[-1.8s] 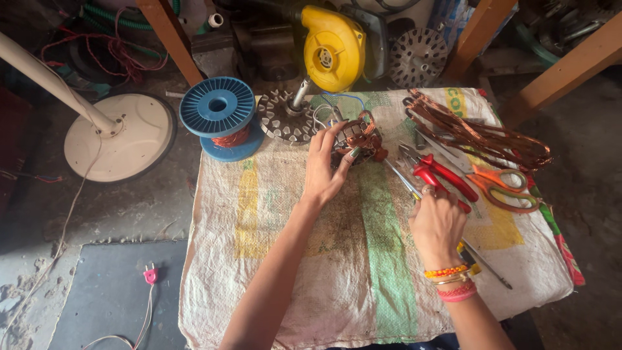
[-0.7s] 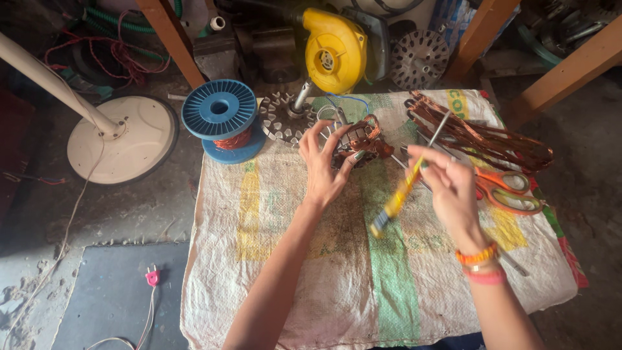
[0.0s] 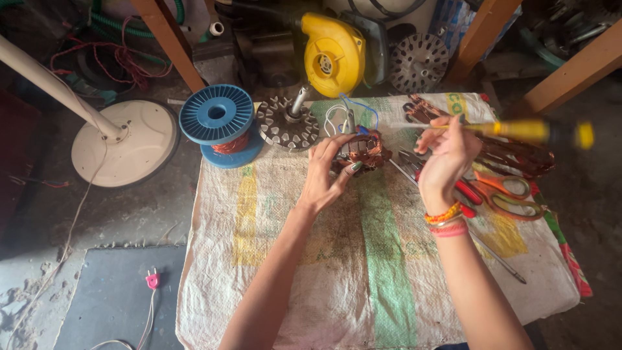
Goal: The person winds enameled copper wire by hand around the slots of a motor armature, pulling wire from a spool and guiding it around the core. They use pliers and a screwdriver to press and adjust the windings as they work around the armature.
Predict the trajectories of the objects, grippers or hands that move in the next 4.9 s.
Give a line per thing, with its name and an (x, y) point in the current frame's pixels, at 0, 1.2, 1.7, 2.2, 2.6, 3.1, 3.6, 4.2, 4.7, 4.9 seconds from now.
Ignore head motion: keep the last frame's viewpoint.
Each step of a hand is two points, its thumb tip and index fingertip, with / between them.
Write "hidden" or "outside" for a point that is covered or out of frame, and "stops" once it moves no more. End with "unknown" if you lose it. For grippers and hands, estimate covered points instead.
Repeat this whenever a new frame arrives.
motor armature with copper windings: (360, 153) (356, 169) stops
yellow-handled screwdriver: (491, 129) (443, 139) (436, 140) (446, 142) (433, 132) (450, 152) (441, 136) (447, 137) (437, 133) (436, 135)
left hand: (359, 168)/(350, 136) (344, 163)/(349, 153) (351, 160)/(347, 150) (362, 175)/(350, 150) (372, 184)/(356, 157) (373, 182)/(358, 156) stops
right hand: (460, 120)/(435, 127) (420, 137)/(403, 148) (420, 135)/(404, 145) (406, 144)/(392, 148) (404, 138)/(392, 146) (408, 147)/(396, 149) (414, 140)/(399, 147) (409, 143)/(401, 143) (407, 139)/(395, 142) (406, 140)/(394, 142)

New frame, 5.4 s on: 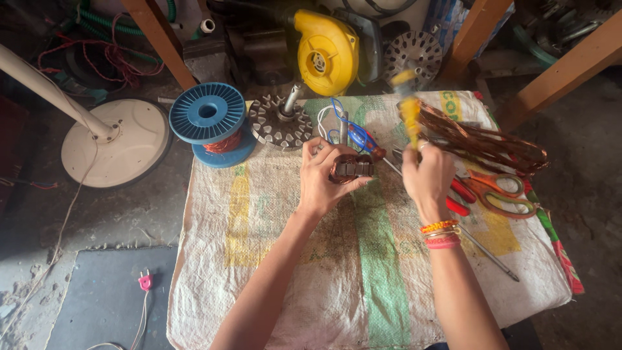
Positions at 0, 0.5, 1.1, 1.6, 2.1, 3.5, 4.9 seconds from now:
motor armature with copper windings: (351, 167) (351, 167) (343, 158) (342, 158) (341, 158) (345, 154) (360, 161)
yellow-handled screwdriver: (412, 124) (388, 134) (388, 134) (388, 134) (388, 134) (388, 134) (419, 119)
left hand: (369, 180)/(353, 155) (370, 187)/(335, 131) (387, 303)/(362, 242) (433, 329)/(417, 274) outside/(450, 299) (385, 233)/(380, 173) (356, 175)/(353, 147)
right hand: (411, 148)/(409, 151) (367, 171)/(364, 143) (345, 169)/(352, 134) (344, 168)/(350, 131) (341, 168)/(349, 131) (346, 167)/(352, 130) (416, 143)/(426, 121)

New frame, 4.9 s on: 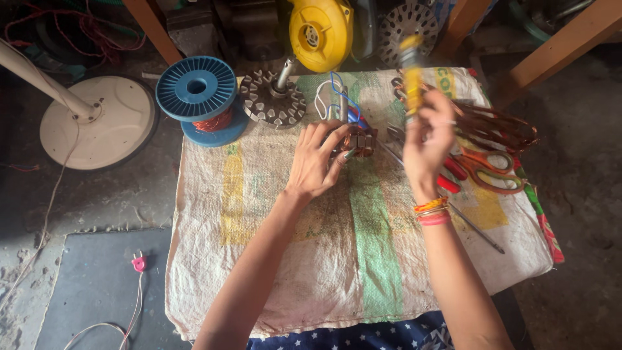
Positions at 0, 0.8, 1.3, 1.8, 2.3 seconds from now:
motor armature with copper windings: (354, 140) (350, 138) (339, 128) (348, 140) (346, 137)
yellow-handled screwdriver: (413, 97) (401, 177) (356, 191) (378, 184) (346, 196)
left hand: (350, 154)/(346, 125) (350, 150)/(342, 118) (334, 137)/(324, 111) (357, 161)/(348, 122) (343, 157)/(349, 117)
right hand: (410, 121)/(420, 99) (379, 157)/(390, 154) (346, 166)/(341, 162) (363, 156)/(365, 154) (341, 177)/(331, 161)

